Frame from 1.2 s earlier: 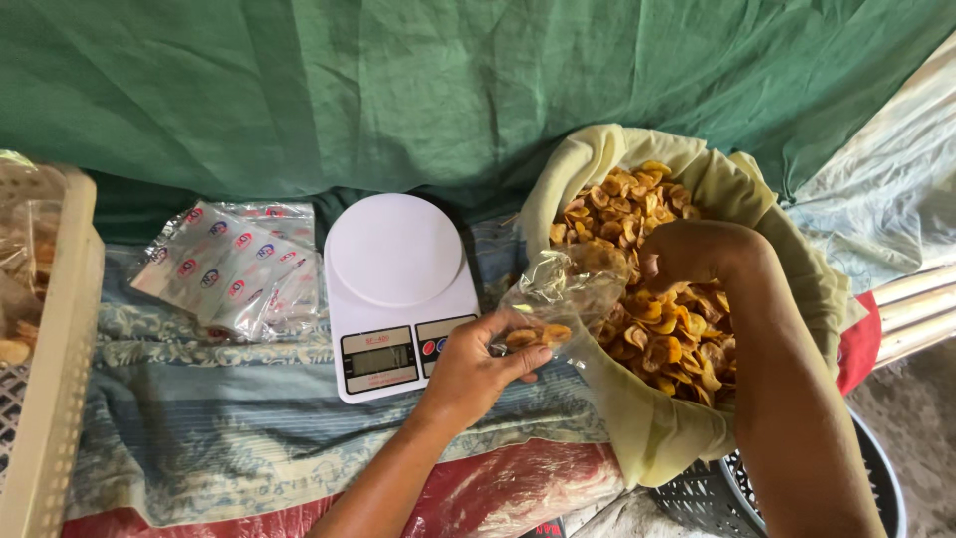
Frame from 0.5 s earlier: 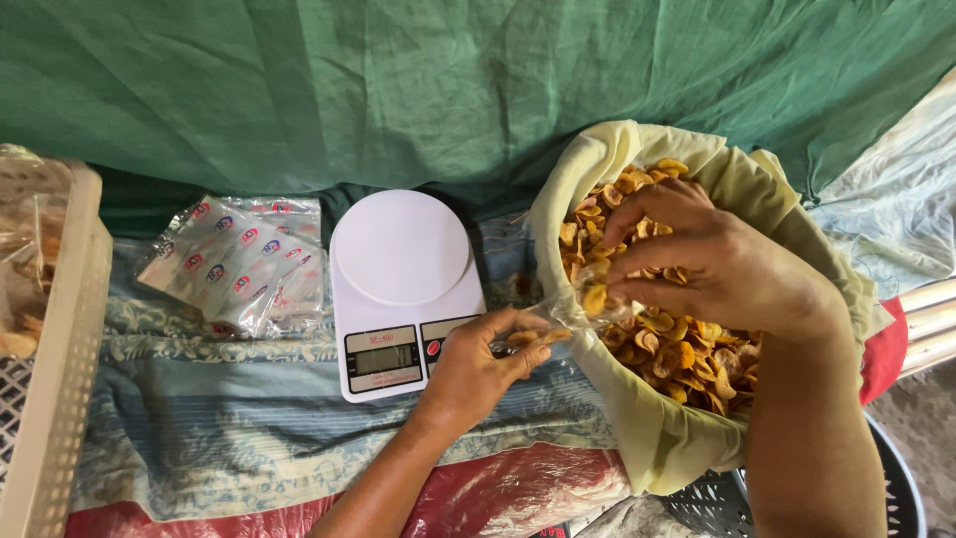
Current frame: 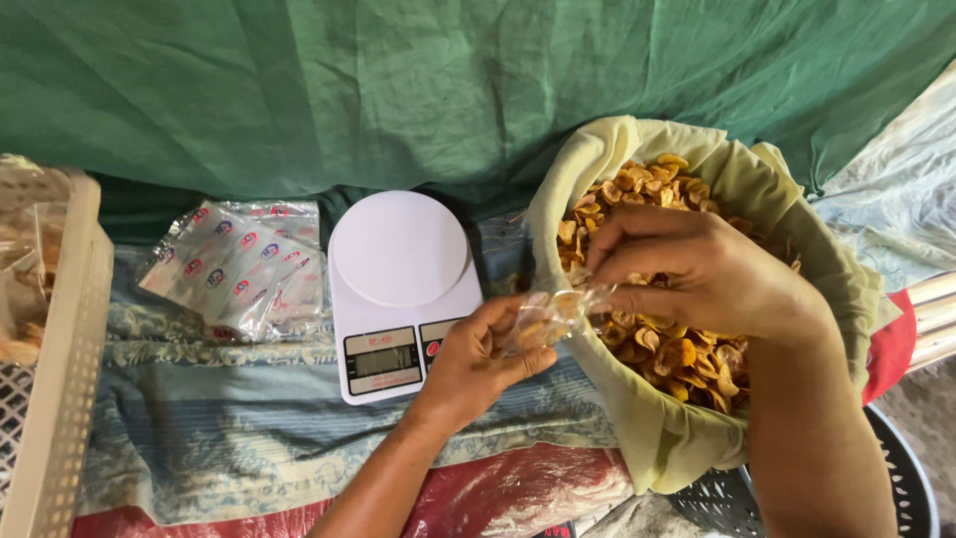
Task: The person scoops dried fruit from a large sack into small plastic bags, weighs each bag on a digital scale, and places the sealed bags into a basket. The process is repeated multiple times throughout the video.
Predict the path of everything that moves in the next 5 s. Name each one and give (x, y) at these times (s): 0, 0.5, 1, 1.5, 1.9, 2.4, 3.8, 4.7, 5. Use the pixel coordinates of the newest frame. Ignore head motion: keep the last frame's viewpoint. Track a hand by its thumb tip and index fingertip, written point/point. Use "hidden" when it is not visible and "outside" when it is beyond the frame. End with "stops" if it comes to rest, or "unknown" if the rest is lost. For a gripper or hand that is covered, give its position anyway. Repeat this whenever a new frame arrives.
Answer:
small clear plastic bag: (551, 314) (554, 296) (578, 302) (573, 306) (579, 323) (544, 294) (562, 304) stops
yellow dried fruit chip: hidden hidden hidden (650, 276) (568, 328) (544, 302) hidden hidden hidden
yellow dried fruit chip: hidden hidden hidden hidden hidden hidden hidden (669, 234) (585, 305)
left hand: (553, 356)/(543, 302) (548, 345)/(550, 317) (563, 356)/(564, 323) (556, 360)/(561, 329) (553, 348)/(549, 322) (546, 342)/(540, 316) (560, 354)/(564, 331) (555, 353)/(554, 331) (558, 350)/(553, 323)
right hand: (600, 312)/(595, 285) (646, 247)/(631, 198) (686, 254)/(689, 247) (669, 273)/(653, 273) (651, 328)/(617, 311) (598, 307)/(589, 287) (667, 253)/(681, 243) (673, 231)/(669, 212) (635, 315)/(592, 297)

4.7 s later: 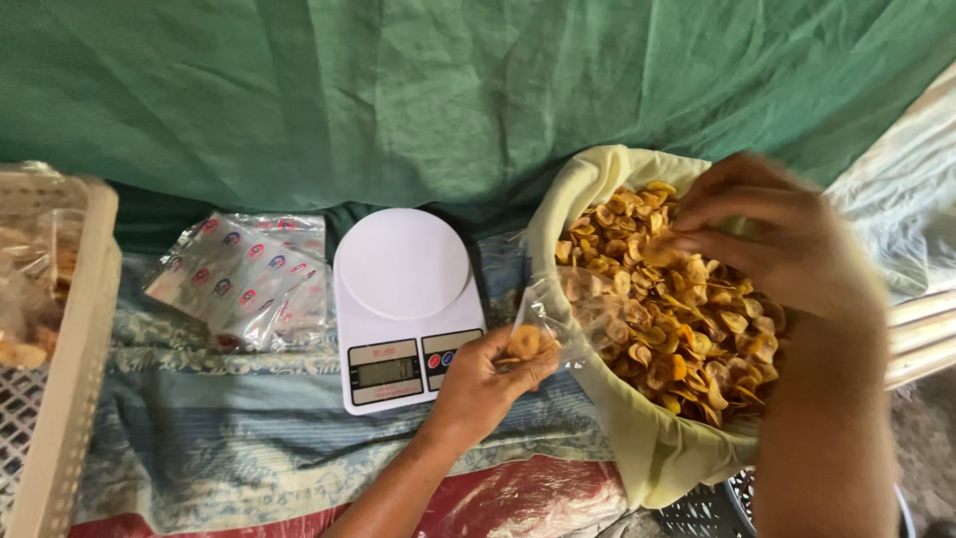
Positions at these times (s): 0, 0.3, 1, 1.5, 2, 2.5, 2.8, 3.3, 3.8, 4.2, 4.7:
yellow dried fruit chip: (660, 250) (584, 315) hidden hidden hidden hidden hidden hidden hidden hidden hidden
left hand: (553, 363)/(552, 342) (556, 360)/(551, 335) (552, 360)/(551, 328) (557, 365)/(555, 344) (561, 366)/(552, 335) (555, 355)/(544, 316) (559, 363)/(545, 318) (554, 362)/(544, 330) stops
right hand: (664, 246)/(659, 229) (630, 325)/(589, 307) (616, 314)/(597, 288) (624, 277)/(621, 270) (626, 299)/(620, 283) (617, 318)/(606, 292) (611, 311)/(608, 284) (614, 310)/(620, 288) (652, 310)/(660, 296) (646, 307)/(652, 299) (695, 240)/(694, 215)

